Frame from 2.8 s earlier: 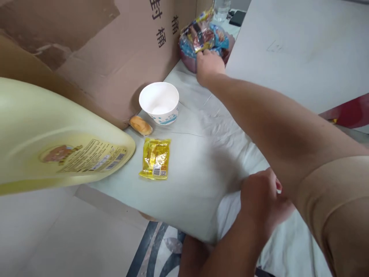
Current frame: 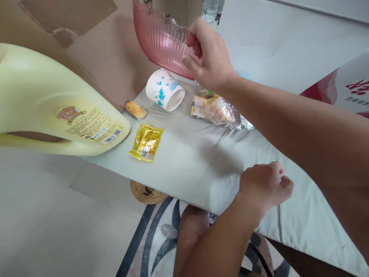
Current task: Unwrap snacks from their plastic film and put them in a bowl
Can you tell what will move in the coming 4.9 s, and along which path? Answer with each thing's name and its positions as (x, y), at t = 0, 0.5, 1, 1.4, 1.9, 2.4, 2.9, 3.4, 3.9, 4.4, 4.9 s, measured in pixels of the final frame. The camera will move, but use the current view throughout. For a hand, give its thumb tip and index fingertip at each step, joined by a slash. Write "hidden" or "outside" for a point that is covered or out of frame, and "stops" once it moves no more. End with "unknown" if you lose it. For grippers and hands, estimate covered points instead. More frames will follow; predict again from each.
pink plastic bowl: (167, 42) (174, 63) (179, 60) stops
white paper cup with blue leaves: (165, 90) (165, 90) (165, 90) (158, 111) (162, 107) (155, 102) stops
blue snack packet in plastic film: hidden hidden hidden hidden hidden (287, 117) (287, 117) (287, 117) (291, 113) (317, 191) (320, 216)
left hand: (285, 180)/(283, 175) (286, 181)/(286, 175) (283, 181)/(280, 177) (284, 180)/(282, 173) (284, 179)/(281, 176) (278, 178)/(278, 172) (278, 170)/(277, 169) (300, 159)/(291, 154) (288, 125)/(288, 105) (314, 206)/(311, 177) (327, 217)/(304, 193)
right hand: (190, 63)/(193, 47) (186, 72)/(181, 64) (183, 81)/(182, 72) (171, 109)/(147, 103) (173, 115)/(170, 119) (295, 108)/(275, 104) (295, 196)/(286, 193) (294, 195)/(280, 190) (303, 196)/(286, 191) (331, 196)/(319, 178) outside

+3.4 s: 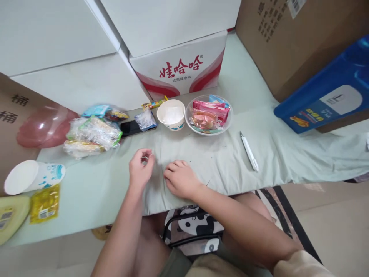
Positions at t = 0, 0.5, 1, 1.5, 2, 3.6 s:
blue snack packet in plastic film: (146, 120) (147, 118) (169, 170) (182, 184) (178, 185) (175, 175)
white utility knife: (249, 152) (249, 152) (249, 152) (249, 152) (257, 148) (200, 162)
left hand: (152, 154)/(152, 152) (149, 128)/(145, 113) (176, 180)/(164, 162) (177, 186)/(170, 174) (173, 186)/(167, 179) (169, 173)/(165, 166)
right hand: (165, 180)/(166, 178) (165, 178)/(163, 178) (171, 171)/(168, 160) (208, 180)/(206, 170) (251, 159)/(256, 145) (205, 166)/(204, 158)

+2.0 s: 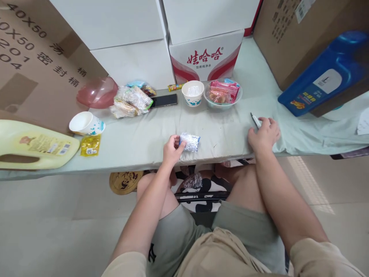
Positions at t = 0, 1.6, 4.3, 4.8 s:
pink plastic bowl: (97, 92) (97, 92) (87, 97) (158, 51)
blue snack packet in plastic film: (189, 142) (188, 135) hidden (181, 135)
white utility knife: (257, 122) (208, 130) hidden (213, 132)
left hand: (186, 141)/(181, 138) (183, 132)/(181, 129) unknown
right hand: (251, 130)/(257, 120) (212, 131)/(212, 127) (91, 100)/(98, 103) (156, 79)/(168, 72)

